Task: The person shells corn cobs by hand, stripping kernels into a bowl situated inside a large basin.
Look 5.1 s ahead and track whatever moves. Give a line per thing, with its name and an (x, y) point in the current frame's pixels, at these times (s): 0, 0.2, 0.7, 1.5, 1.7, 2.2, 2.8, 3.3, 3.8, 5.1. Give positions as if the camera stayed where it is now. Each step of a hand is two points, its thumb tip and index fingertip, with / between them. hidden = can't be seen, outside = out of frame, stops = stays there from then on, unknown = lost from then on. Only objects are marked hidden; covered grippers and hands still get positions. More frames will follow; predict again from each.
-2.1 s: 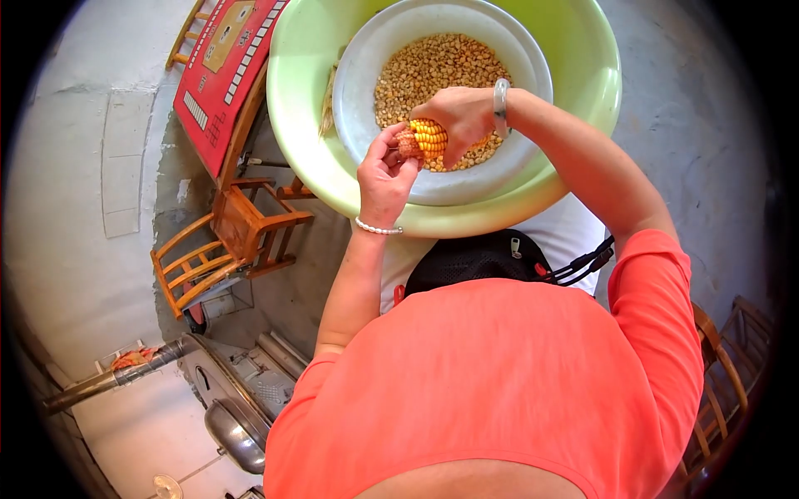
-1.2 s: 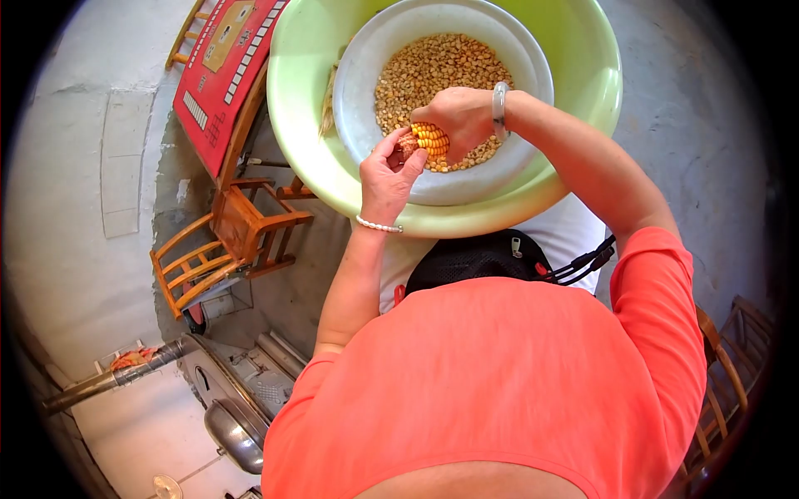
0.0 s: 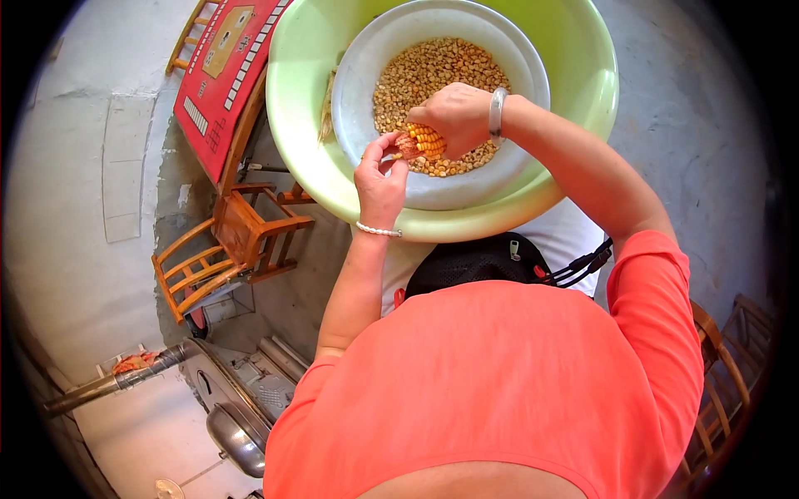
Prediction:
left hand: (405, 154)/(397, 133) (414, 148)/(406, 135) (416, 147)/(403, 137) (420, 152)/(403, 135) (422, 149)/(404, 140) (414, 150)/(401, 139) (414, 153)/(401, 130) (415, 144)/(402, 142) (411, 150)/(402, 142) (403, 141)/(397, 138)
right hand: (450, 149)/(433, 128) (451, 147)/(431, 126) (449, 152)/(429, 132) (449, 150)/(428, 130) (449, 153)/(430, 133) (447, 157)/(428, 135) (442, 151)/(423, 125) (448, 146)/(430, 130) (444, 153)/(427, 132) (441, 146)/(417, 121)

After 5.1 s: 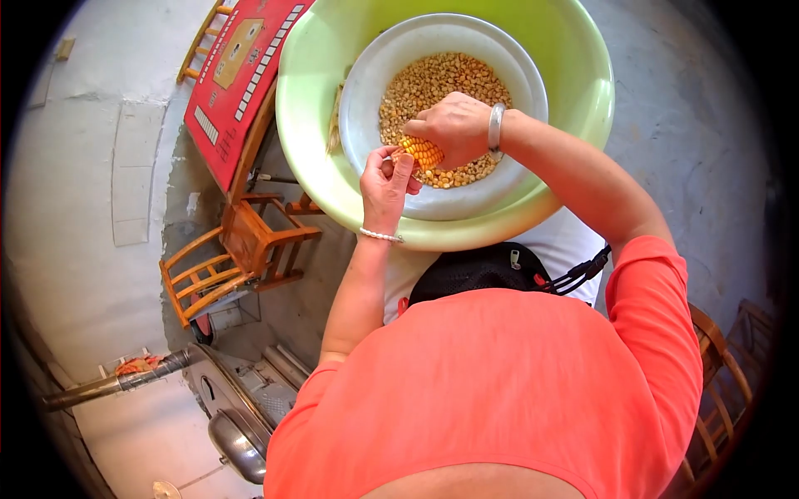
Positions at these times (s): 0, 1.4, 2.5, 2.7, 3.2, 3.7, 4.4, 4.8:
left hand: (407, 154)/(401, 151) (396, 154)/(395, 145) (405, 160)/(399, 143) (396, 151)/(402, 152) (402, 154)/(403, 154) (408, 163)/(402, 151) (390, 151)/(397, 152) (398, 155)/(397, 152)

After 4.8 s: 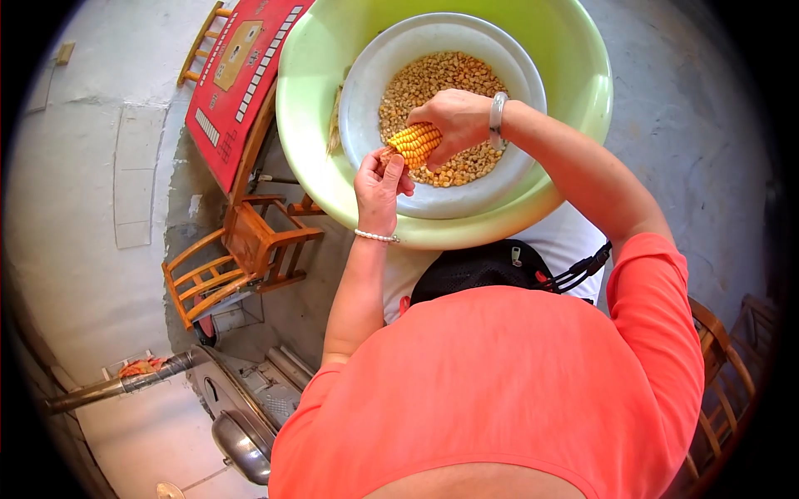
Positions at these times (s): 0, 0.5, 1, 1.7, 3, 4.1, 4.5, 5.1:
right hand: (439, 165)/(418, 133) (443, 165)/(418, 131) (445, 157)/(429, 130) (449, 157)/(435, 132) (446, 155)/(431, 129) (442, 149)/(418, 125) stops

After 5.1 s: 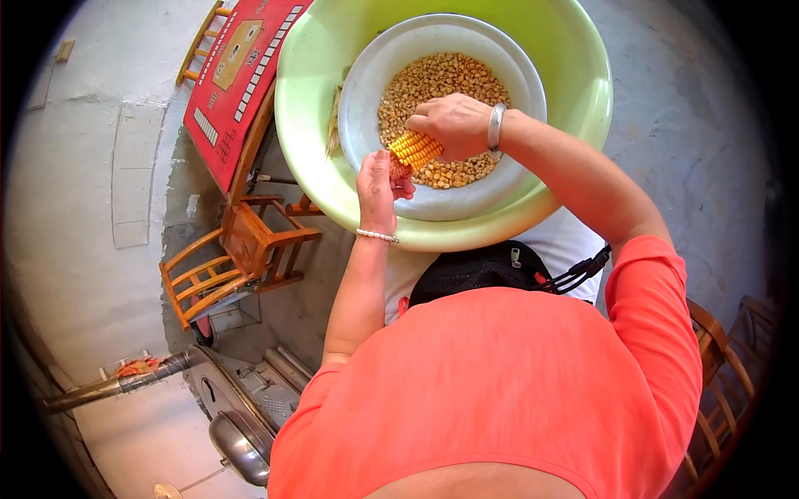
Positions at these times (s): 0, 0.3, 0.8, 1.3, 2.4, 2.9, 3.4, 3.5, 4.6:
partly shelled yellow corn cob: (415, 150) (416, 149) (416, 150) (414, 148) (415, 147) (412, 146) (402, 134) (403, 134) (412, 142)
left hand: (388, 154)/(394, 153) (393, 156)/(399, 155) (398, 156)/(397, 154) (392, 156)/(395, 152) (402, 159)/(393, 151) (379, 153)/(393, 152) (361, 154)/(398, 165) (363, 154)/(402, 165) (374, 144)/(400, 147)
right hand: (444, 153)/(416, 127) (446, 152)/(418, 128) (447, 153)/(414, 128) (445, 153)/(417, 127) (444, 155)/(417, 128) (435, 164)/(413, 131) (413, 145)/(397, 116) (410, 139)/(398, 113) (434, 144)/(404, 112)

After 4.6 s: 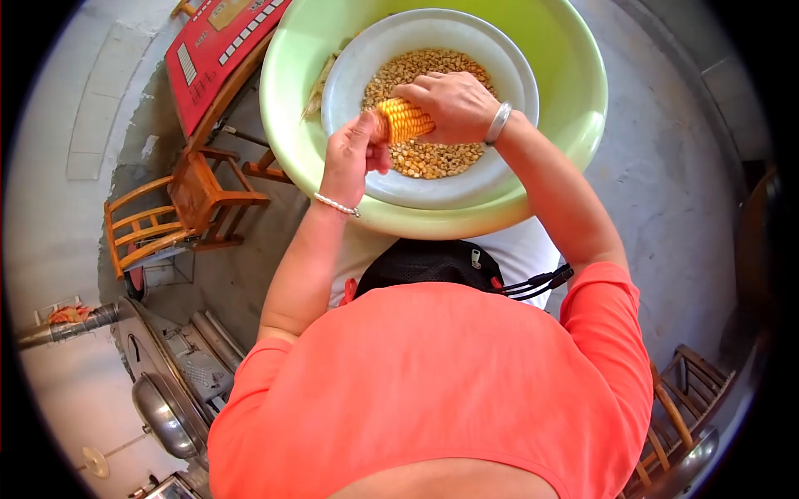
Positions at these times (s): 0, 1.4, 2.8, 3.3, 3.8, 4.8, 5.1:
partly shelled yellow corn cob: (403, 121) (458, 17) (443, 87) (488, 83) (420, 62) (430, 71) (429, 71)
large green plastic basin: (433, 92) (433, 92) (427, 79) (440, 81) (441, 74) stops
left hand: (367, 112)/(389, 123) (408, 142)/(404, 130) (317, 140)/(306, 128) (316, 122)/(313, 116) (309, 103)/(304, 93) (409, 55)/(417, 53) (404, 58)/(413, 56)
right hand: (423, 129)/(403, 90) (444, 23)/(446, 22) (433, 83)/(431, 74) (482, 90)/(480, 65) (407, 66)/(410, 50) (410, 78)/(415, 56) (411, 82)/(416, 56)

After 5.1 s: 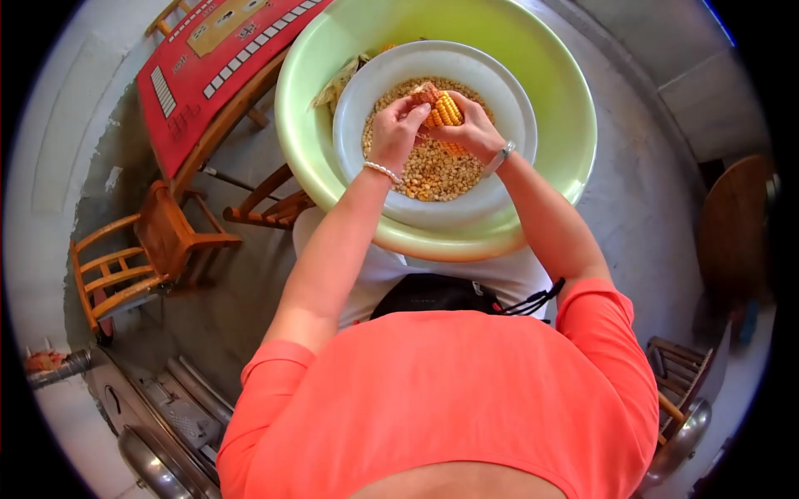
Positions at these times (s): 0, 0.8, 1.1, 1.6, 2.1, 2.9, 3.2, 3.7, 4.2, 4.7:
right hand: (429, 129)/(429, 101) (431, 146)/(431, 99) (435, 144)/(434, 104) (436, 144)/(433, 107) (436, 141)/(429, 109) (433, 141)/(434, 101) (437, 147)/(435, 103) (438, 143)/(439, 98) (441, 142)/(440, 108) (445, 146)/(438, 112)

